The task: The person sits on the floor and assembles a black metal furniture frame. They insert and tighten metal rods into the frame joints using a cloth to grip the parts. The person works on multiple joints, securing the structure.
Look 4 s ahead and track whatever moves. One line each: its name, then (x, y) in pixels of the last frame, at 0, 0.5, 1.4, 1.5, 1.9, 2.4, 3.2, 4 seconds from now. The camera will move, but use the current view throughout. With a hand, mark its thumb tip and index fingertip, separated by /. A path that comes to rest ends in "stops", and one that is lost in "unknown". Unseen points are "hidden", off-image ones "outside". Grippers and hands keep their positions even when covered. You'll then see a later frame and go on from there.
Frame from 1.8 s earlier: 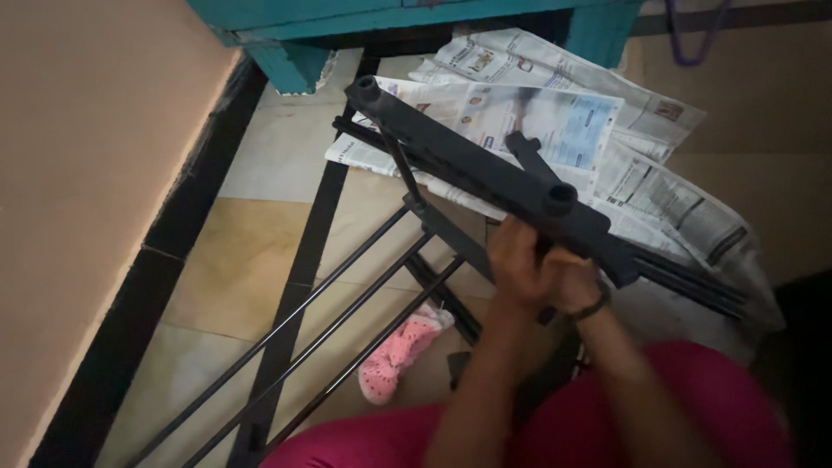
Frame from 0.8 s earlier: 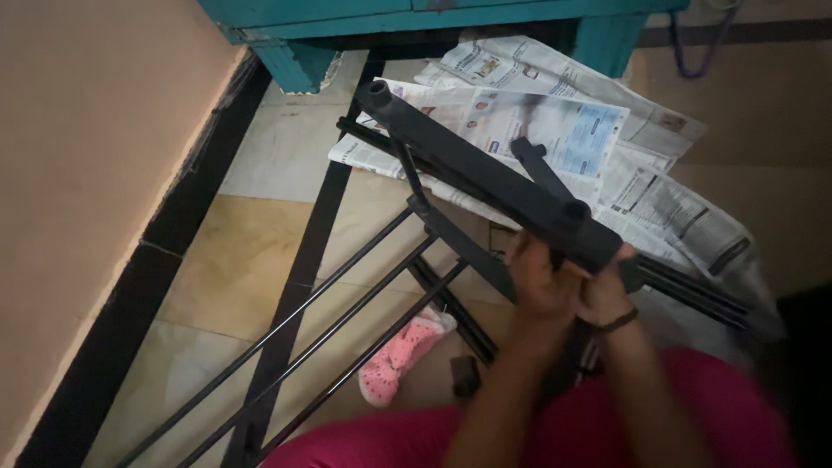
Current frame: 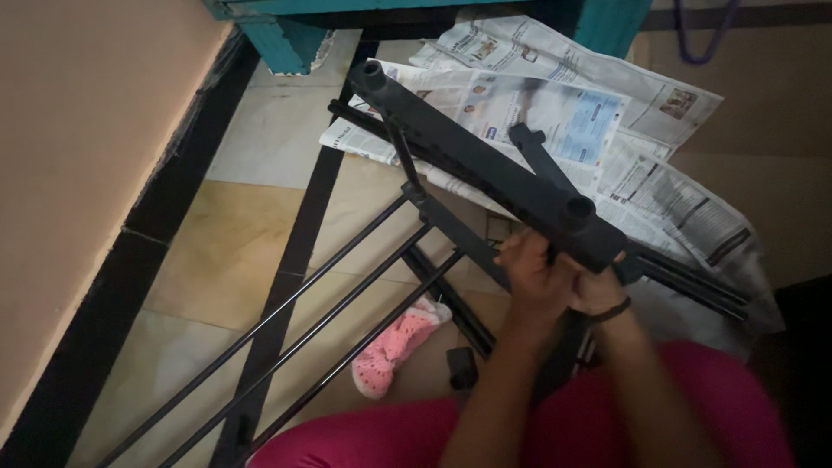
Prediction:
black plastic crossbar with sockets: (489, 166) (486, 170) (484, 167) (487, 163) (473, 164) (484, 176) (486, 150) (513, 130)
black metal rod rack frame: (364, 286) (366, 289) (367, 292) (367, 289) (359, 290) (368, 292) (358, 290) (349, 305)
left hand: (574, 242)/(571, 226) (568, 245)/(572, 233) (574, 238)/(567, 230) (563, 243)/(558, 223) (567, 243)/(562, 227) (573, 249)/(572, 238) (543, 261)/(558, 241) (567, 248)/(566, 244)
right hand: (564, 252)/(550, 223) (564, 261)/(558, 226) (560, 244)/(559, 223) (559, 241)/(561, 215) (560, 238)/(551, 214) (559, 244)/(556, 218) (571, 231)/(559, 216) (653, 195)/(557, 231)

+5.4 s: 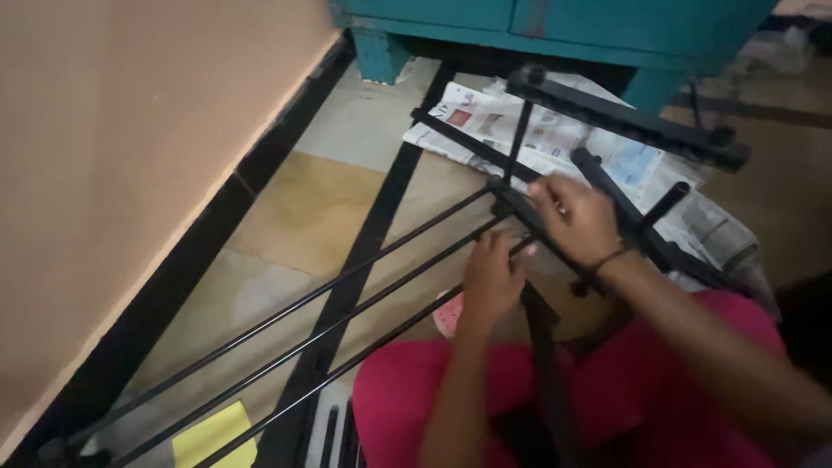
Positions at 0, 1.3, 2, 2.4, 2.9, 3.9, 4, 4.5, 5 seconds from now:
black plastic crossbar with sockets: (627, 120) (617, 143) (607, 101) (603, 93) (627, 94) (520, 75) (520, 75) (501, 79) (466, 140)
black metal rod rack frame: (390, 291) (410, 283) (423, 292) (413, 294) (424, 290) (426, 290) (424, 291) (424, 296) (420, 297)
left hand: (532, 251)/(517, 235) (538, 129)/(514, 120) (536, 133)/(525, 139) (533, 129)/(525, 142) (547, 137)/(542, 143) (550, 135)/(542, 138) (548, 135)/(541, 136) (546, 138)/(541, 139) (553, 147)/(549, 150)
right hand: (538, 191)/(543, 189) (513, 115)/(547, 117) (538, 133)/(548, 108) (566, 76)/(588, 115) (552, 66)/(555, 101) (528, 118)/(528, 114) (525, 119)/(536, 110) (510, 124)/(528, 95) (520, 151)/(508, 113)

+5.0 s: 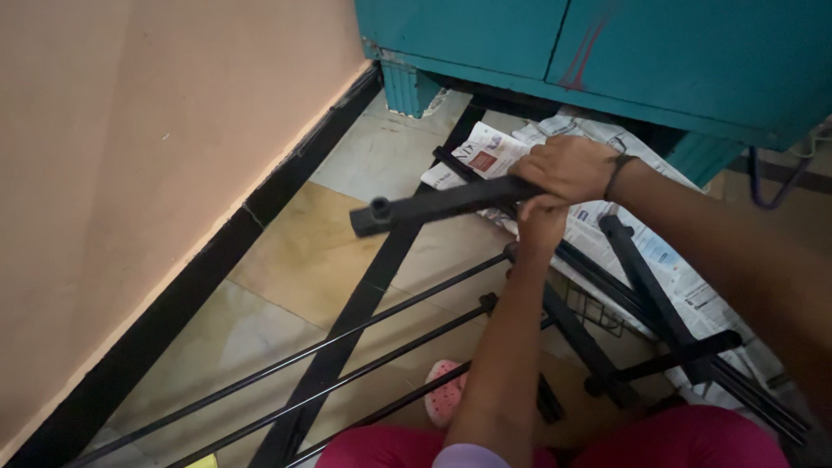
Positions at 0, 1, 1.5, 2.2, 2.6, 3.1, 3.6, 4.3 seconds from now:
black plastic crossbar with sockets: (471, 196) (506, 132) (464, 194) (474, 211) (535, 263) (644, 251) (631, 245) (577, 272)
left hand: (570, 203)/(565, 205) (558, 199)/(550, 199) (556, 198)/(549, 196) (564, 192)/(554, 189) (556, 203)/(558, 198) (571, 191)/(565, 189) (565, 187)/(561, 185) (546, 194)/(555, 187)
right hand: (527, 215)/(520, 172) (500, 156)/(542, 156) (511, 206)/(528, 176) (390, 247)/(415, 216) (490, 327)/(507, 304) (672, 326)/(627, 267) (660, 305)/(649, 282) (579, 275)/(565, 287)

